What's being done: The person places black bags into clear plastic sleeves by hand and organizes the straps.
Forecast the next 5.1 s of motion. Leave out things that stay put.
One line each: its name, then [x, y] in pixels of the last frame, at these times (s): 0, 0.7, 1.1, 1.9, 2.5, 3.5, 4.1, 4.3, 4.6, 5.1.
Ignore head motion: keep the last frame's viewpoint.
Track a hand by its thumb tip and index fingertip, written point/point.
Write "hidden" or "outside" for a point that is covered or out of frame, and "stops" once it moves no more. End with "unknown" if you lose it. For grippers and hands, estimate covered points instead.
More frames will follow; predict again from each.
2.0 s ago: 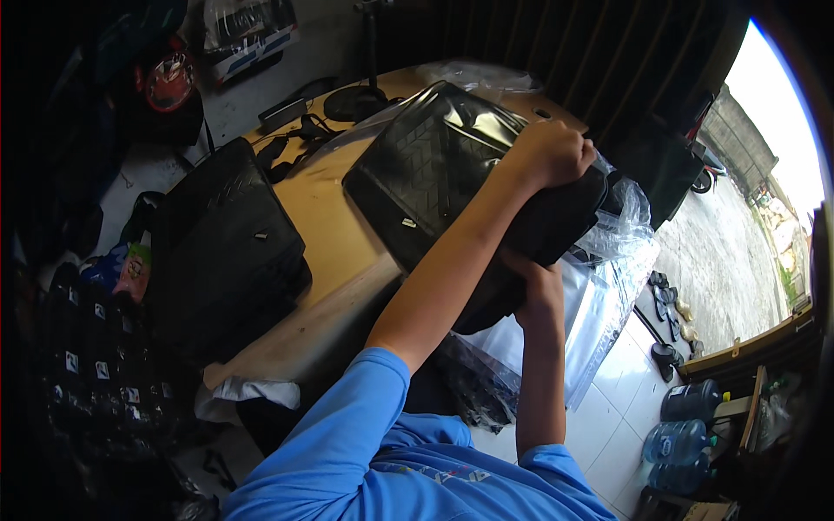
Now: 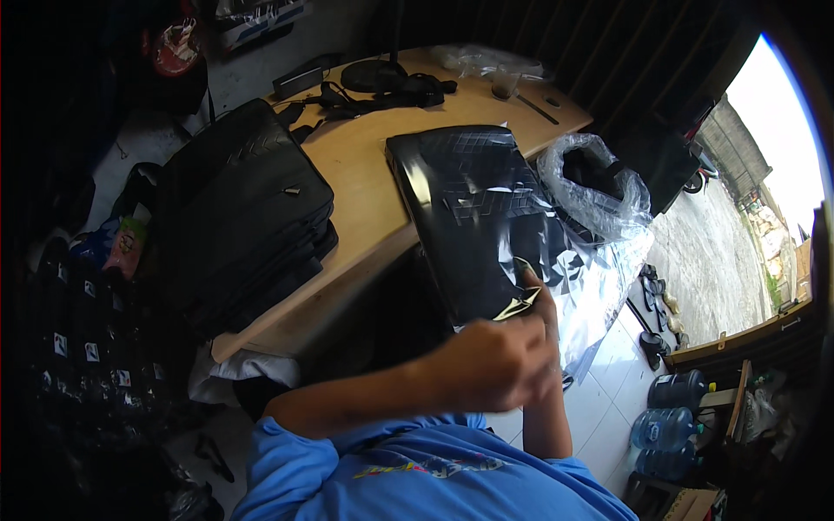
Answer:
black laptop bag: [476, 224] [484, 220] [488, 227] [513, 208] [563, 196] [447, 191] [428, 189] [434, 182] stops
clear plastic sleeve: [472, 221] [494, 231] [495, 234] [517, 215] [565, 206] [457, 215] [443, 220] stops
left hand: [538, 366]/[539, 346] [473, 154]/[465, 130] [462, 127]/[448, 125] [469, 102]/[474, 95] [488, 136]/[502, 120] [528, 317]/[546, 282] [511, 332]/[526, 311] [501, 330]/[521, 304] [446, 327]/[465, 308] [404, 310]/[391, 278]
right hand: [523, 274]/[509, 272] [567, 269]/[556, 265] [575, 280]/[563, 268] [602, 260]/[590, 246] [665, 264]/[649, 252] [499, 264]/[493, 243] [476, 243]/[473, 240] [472, 246]/[471, 240] [485, 256]/[483, 249] [503, 294]/[492, 275]

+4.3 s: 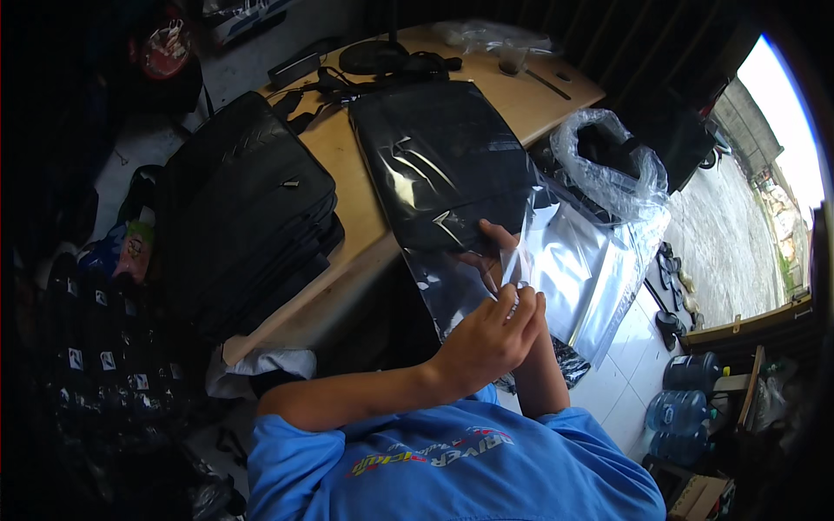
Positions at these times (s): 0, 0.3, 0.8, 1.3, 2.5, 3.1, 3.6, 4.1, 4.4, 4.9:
black laptop bag: [439, 167] [443, 170] [442, 168] [442, 168] [113, 420] outside outside outside outside hidden
clear plastic sleeve: [452, 202] [454, 200] [450, 201] [455, 202] [153, 431] outside outside [330, 518] hidden hidden
black laptop bag: [244, 193] [244, 193] [244, 193] [244, 193] [244, 193] [244, 193] [244, 193] [244, 193] [226, 197] [261, 182]
left hand: [515, 319]/[535, 292] [458, 318]/[477, 297] [414, 302]/[400, 269] [420, 260]/[426, 267] [125, 505]/[111, 478] outside [385, 512]/[380, 517] [254, 457]/[250, 452] [188, 315]/[178, 300] [212, 289]/[203, 285]
right hand: [483, 231]/[481, 224] [496, 240]/[494, 233] [517, 279]/[505, 259] [593, 233]/[593, 227] [211, 94]/[199, 110] [239, 175]/[221, 165] [284, 200]/[268, 185] [280, 255]/[266, 233] [252, 271]/[242, 254] [310, 234]/[308, 214]

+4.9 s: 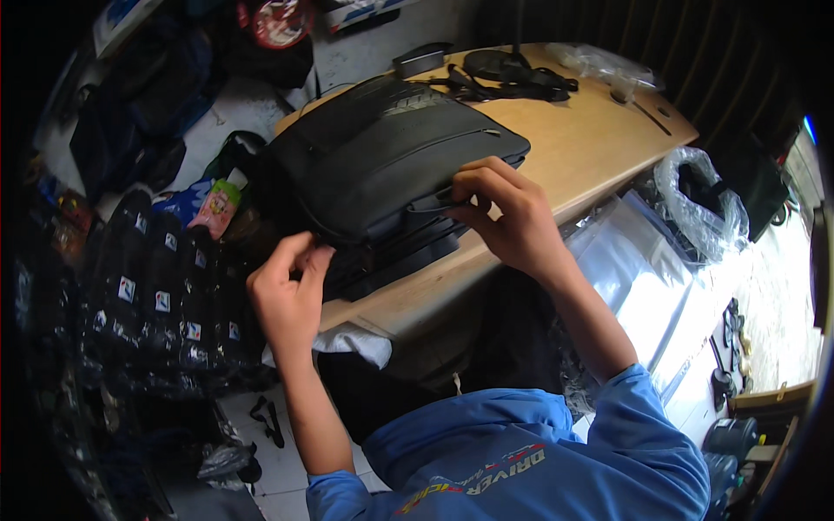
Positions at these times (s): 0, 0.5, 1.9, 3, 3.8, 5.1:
black laptop bag: [397, 154] [558, 171] [563, 158] stops
black shoulder strap: [482, 89] [482, 89] outside hidden [621, 24] [559, 108]
black shoulder strap: [545, 83] [545, 83] [490, 74] [475, 102] stops
left hand: [325, 247]/[315, 240] [430, 220]/[419, 231] [402, 271]/[367, 210] outside [552, 61]/[556, 50] [453, 36]/[498, 12]
right hand: [455, 210]/[461, 189] [669, 173]/[668, 159] outside unknown

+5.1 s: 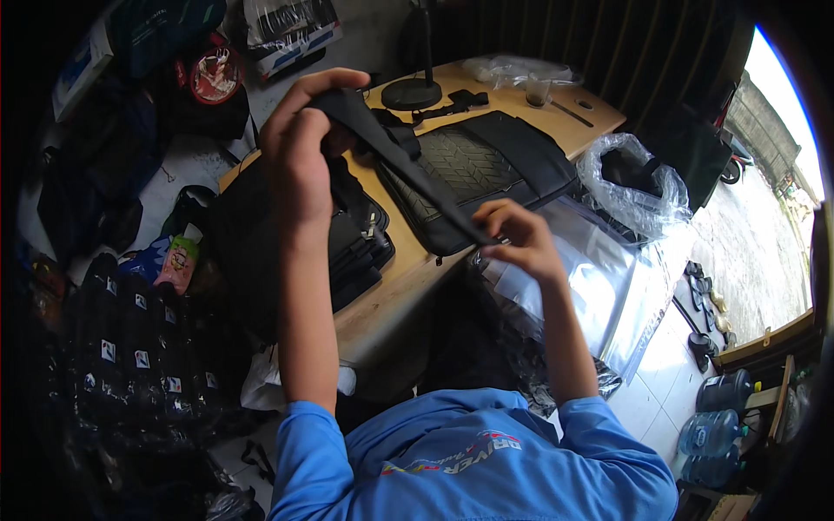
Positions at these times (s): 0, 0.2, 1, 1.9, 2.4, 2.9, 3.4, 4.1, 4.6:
black laptop bag: [476, 172] [476, 172] [476, 172] [476, 172] [476, 172] [482, 181] [490, 167] [490, 164] [486, 177]
black shoulder strap: [397, 163] [403, 165] [415, 168] [535, 254] [541, 266] [541, 263] [513, 251] hidden hidden
left hand: [327, 111]/[362, 78] [370, 109]/[408, 90] [461, 196]/[368, 104] [510, 256]/[519, 245] [538, 259]/[536, 253] [475, 235]/[479, 213] [478, 192]/[480, 179] [482, 173]/[481, 161] [489, 229]/[487, 214]
right hand: [484, 253]/[491, 232] [448, 246]/[450, 189] [417, 168]/[381, 91] [576, 257]/[575, 238] [543, 270]/[529, 261] [552, 248]/[539, 241] [515, 226]/[499, 230] [483, 126]/[475, 116] [574, 205]/[570, 198]

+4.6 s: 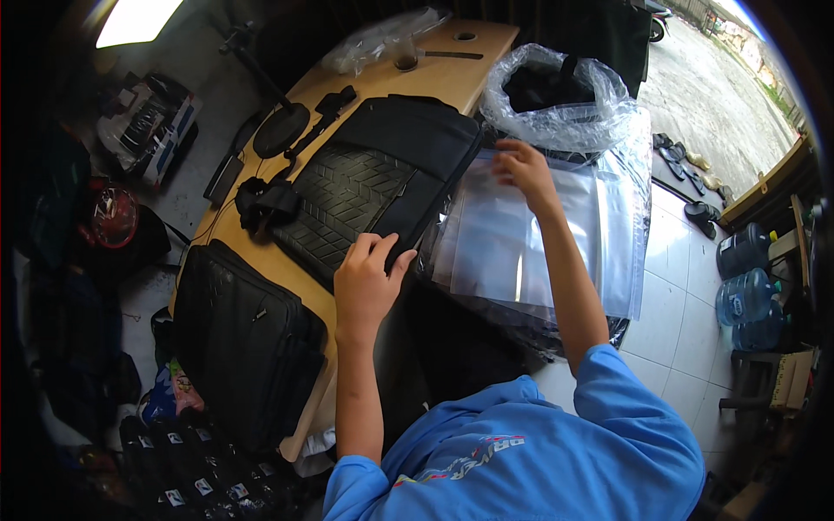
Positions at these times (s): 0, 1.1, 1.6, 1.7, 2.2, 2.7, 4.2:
black laptop bag: [378, 186] [360, 195] [368, 200] [363, 202] [373, 198] stops
clear plastic sleeve: [541, 234] [541, 234] [541, 234] [541, 234] [534, 232] [531, 232] [531, 216]
left hand: [404, 247]/[394, 232] [451, 117]/[451, 114] [450, 118]/[453, 111] [441, 114]/[446, 100] [462, 254]/[446, 243] [472, 236]/[469, 236] [479, 181]/[480, 176]
right hand: [495, 156]/[488, 149] [479, 172]/[477, 169] [418, 324]/[426, 311] [463, 298]/[471, 287] [535, 258]/[536, 246] [552, 228]/[556, 227] [611, 254]/[619, 241]

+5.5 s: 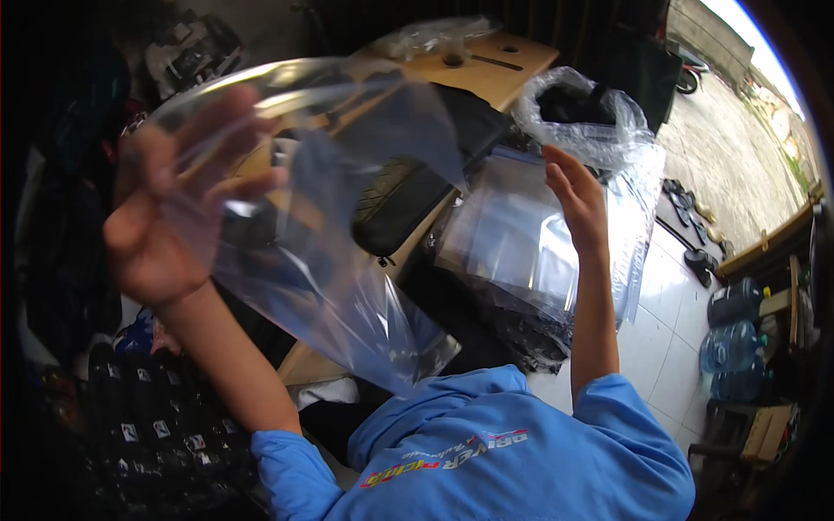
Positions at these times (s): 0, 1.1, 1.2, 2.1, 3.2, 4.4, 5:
clear plastic sleeve: [326, 221] [219, 58] [197, 67] [298, 121] [346, 144] stops
left hand: [131, 194]/[156, 184] [296, 127]/[289, 97] [278, 121]/[276, 102] [312, 165]/[308, 160] [341, 146]/[336, 150] [316, 143]/[316, 137] [347, 156]/[346, 154]

